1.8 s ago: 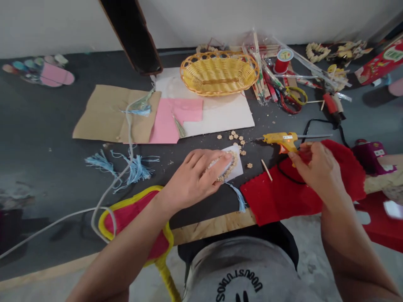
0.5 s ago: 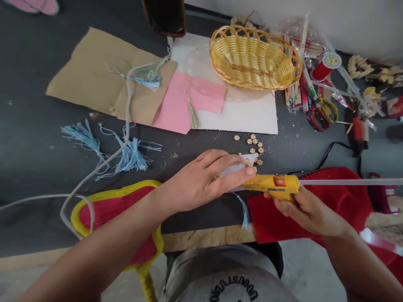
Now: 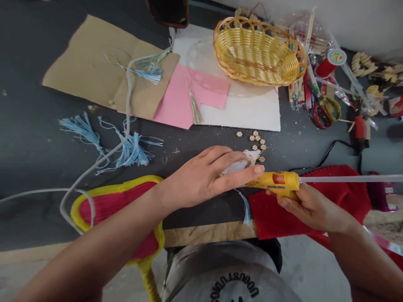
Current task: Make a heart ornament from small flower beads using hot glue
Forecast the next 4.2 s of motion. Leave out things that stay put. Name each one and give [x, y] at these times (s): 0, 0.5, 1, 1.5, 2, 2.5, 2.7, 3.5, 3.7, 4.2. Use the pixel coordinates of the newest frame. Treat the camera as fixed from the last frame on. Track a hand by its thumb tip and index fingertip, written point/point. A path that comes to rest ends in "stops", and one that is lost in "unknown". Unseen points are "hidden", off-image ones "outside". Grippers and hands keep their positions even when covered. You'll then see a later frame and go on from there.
yellow hot glue gun: [278, 182] [280, 181] [282, 180] [324, 148] [319, 146] stops
small wooden stick: [281, 183] [281, 183] [281, 183] [281, 183] [278, 176] [271, 171] [253, 183] [245, 185] stops
flower bead heart ornament: [239, 168] [239, 168] [239, 168] [240, 172] [240, 169] [237, 166] [235, 164] [232, 160] stops
left hand: [229, 177]/[258, 170] [229, 178]/[259, 170] [230, 178]/[260, 163] [229, 179]/[256, 155] [227, 176]/[256, 156] [227, 175]/[255, 153] stops

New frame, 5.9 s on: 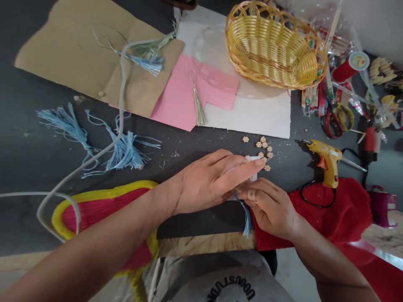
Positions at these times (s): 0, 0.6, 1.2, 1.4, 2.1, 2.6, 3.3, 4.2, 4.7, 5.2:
small wooden stick: [241, 197] [241, 199] [281, 198] [295, 186] hidden hidden [272, 194] stops
flower bead heart ornament: [237, 174] [242, 177] [241, 179] [242, 179] [242, 176] [242, 175] [263, 194] [262, 197] [261, 191] [253, 198]
small white paper square: [244, 174] [245, 179] [243, 181] [243, 181] [243, 182] [244, 181] [272, 201] [270, 199] [263, 194] [256, 198]
light blue tassel: [247, 221] [247, 221] [247, 221] [247, 221] [247, 221] [247, 221] [260, 234] [258, 233] [257, 230] [252, 229]
left hand: [234, 181]/[262, 165] [234, 187]/[259, 153] [232, 191]/[257, 148] [232, 191]/[258, 147] [237, 192]/[259, 148] [235, 190]/[260, 149] [247, 202]/[288, 179] [245, 207]/[280, 182] [244, 179]/[239, 133] [254, 187]/[237, 164]
right hand: [247, 199]/[238, 200] [245, 213]/[242, 215] [291, 207]/[288, 207] [299, 193]/[300, 186] [240, 190]/[251, 161] [243, 190]/[251, 162] [299, 187]/[281, 191] [292, 185]/[274, 186] [296, 180]/[274, 176] [283, 187]/[263, 179]

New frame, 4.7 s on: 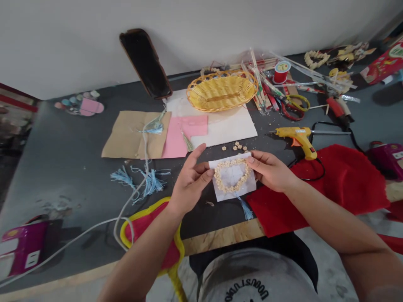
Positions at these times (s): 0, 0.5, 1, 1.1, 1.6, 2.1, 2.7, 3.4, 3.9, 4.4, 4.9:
flower bead heart ornament: [231, 175] [225, 181] [226, 174] [227, 177] [229, 182] [230, 182] [229, 177] [226, 178] [228, 179] [224, 175] [220, 173]
small white paper square: [232, 177] [227, 180] [228, 173] [229, 175] [228, 180] [229, 178] [226, 169] [225, 173] [230, 177] [228, 172] [226, 171]
light blue tassel: [246, 209] [243, 210] [241, 207] [242, 207] [241, 208] [240, 209] [238, 206] [238, 204] [240, 205] [239, 202] [237, 200]
left hand: [213, 171]/[205, 145] [217, 172]/[211, 164] [223, 180]/[218, 166] [224, 180]/[220, 170] [225, 186]/[226, 179] [224, 186]/[228, 179] [223, 182]/[226, 176] [224, 179]/[222, 172] [229, 176]/[228, 172] [225, 172]/[223, 167] [220, 170]/[216, 163]
right hand: [246, 159]/[241, 163] [241, 167]/[234, 168] [241, 164]/[235, 166] [239, 163]/[235, 167] [234, 173]/[240, 178] [230, 171]/[234, 177] [229, 159]/[234, 165] [237, 170]/[239, 174] [234, 177]/[242, 178] [230, 164]/[237, 170] [237, 170]/[240, 170]

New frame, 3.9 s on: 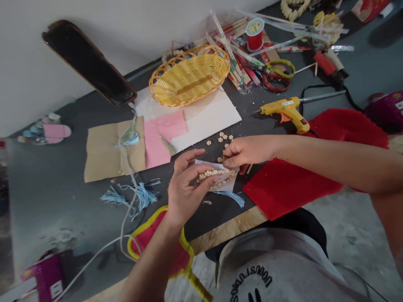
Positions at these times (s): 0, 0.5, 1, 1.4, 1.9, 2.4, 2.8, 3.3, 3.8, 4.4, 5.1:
flower bead heart ornament: [216, 177] [210, 175] [204, 174] [206, 183] [201, 176] [202, 183] [207, 180] [215, 184] [220, 179] [223, 176] [220, 174]
small white paper square: [217, 174] [212, 171] [209, 171] [215, 182] [211, 173] [214, 182] [216, 179] [209, 173] [209, 167] [213, 162] [214, 155]
light blue tassel: [236, 198] [234, 197] [231, 196] [235, 203] [230, 201] [232, 205] [235, 204] [228, 202] [226, 200] [219, 188] [214, 172]
left hand: [217, 174]/[215, 170] [210, 172]/[206, 167] [204, 171]/[198, 164] [205, 178]/[200, 170] [195, 171]/[193, 166] [198, 175]/[196, 169] [205, 176]/[201, 170] [220, 183]/[217, 180] [221, 181]/[219, 177] [208, 178]/[219, 178] [200, 177]/[209, 174]
right hand: [221, 175]/[230, 172] [211, 163]/[223, 165] [218, 169]/[225, 166] [218, 178]/[226, 177] [218, 178]/[222, 175] [220, 185]/[221, 179] [214, 174]/[222, 172] [217, 184]/[224, 183] [223, 168]/[227, 174] [227, 167]/[224, 164] [222, 158]/[221, 160]

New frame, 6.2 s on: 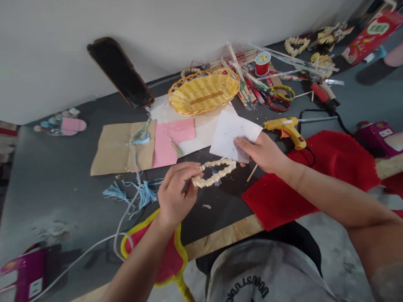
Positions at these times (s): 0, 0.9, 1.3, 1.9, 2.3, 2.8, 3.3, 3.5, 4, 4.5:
flower bead heart ornament: [214, 172] [213, 160] [208, 161] [205, 157] [206, 158] [199, 176] [211, 187] [211, 179] [197, 164] [187, 172]
small white paper square: [234, 137] [222, 143] [221, 144] [209, 154] [205, 156] [245, 101] [245, 37] [222, 40] [246, 86] [246, 86]
light blue tassel: [216, 178] [219, 188] [219, 191] [217, 189] [216, 189] [211, 192] [217, 212] [217, 209] [214, 203] [213, 205]
left hand: [194, 175]/[202, 174] [209, 169]/[205, 159] [211, 175]/[203, 160] [208, 172]/[204, 159] [208, 176]/[204, 160] [197, 198]/[197, 174] [209, 205]/[206, 185] [210, 192]/[206, 178] [203, 175]/[194, 165] [198, 186]/[186, 175]
right hand: [232, 138]/[229, 137] [226, 143]/[225, 141] [223, 157]/[222, 140] [214, 168]/[211, 165] [215, 164]/[217, 167] [255, 81]/[250, 80] outside/[259, 11] [223, 18]/[232, 16] [225, 142]/[223, 139] [247, 164]/[249, 168]

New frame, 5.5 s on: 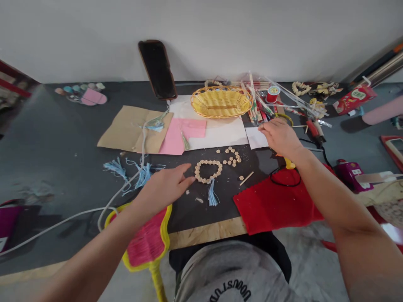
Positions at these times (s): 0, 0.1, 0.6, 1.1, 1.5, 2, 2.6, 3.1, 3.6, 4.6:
small white paper square: [258, 138] [259, 135] [255, 131] [158, 61] [193, 79] stops
light blue tassel: [212, 195] [212, 195] [212, 195] [212, 195] [212, 195] [212, 194] [215, 209] [216, 211] [219, 200] [223, 208]
left hand: [200, 180]/[197, 165] [205, 170]/[206, 158] [248, 135]/[255, 121] [156, 58]/[151, 47] [197, 99]/[187, 69] [197, 178]/[206, 172] [201, 181]/[205, 176] [201, 180]/[205, 177] [204, 179]/[207, 175] [205, 179]/[208, 179]
right hand: [263, 131]/[258, 132] [266, 134]/[260, 128] [262, 127]/[256, 128] [304, 140]/[306, 134] [276, 168]/[273, 160] [217, 202]/[212, 202] [219, 225]/[219, 221] [221, 192]/[220, 191] [222, 206]/[227, 211] [217, 179]/[215, 180]

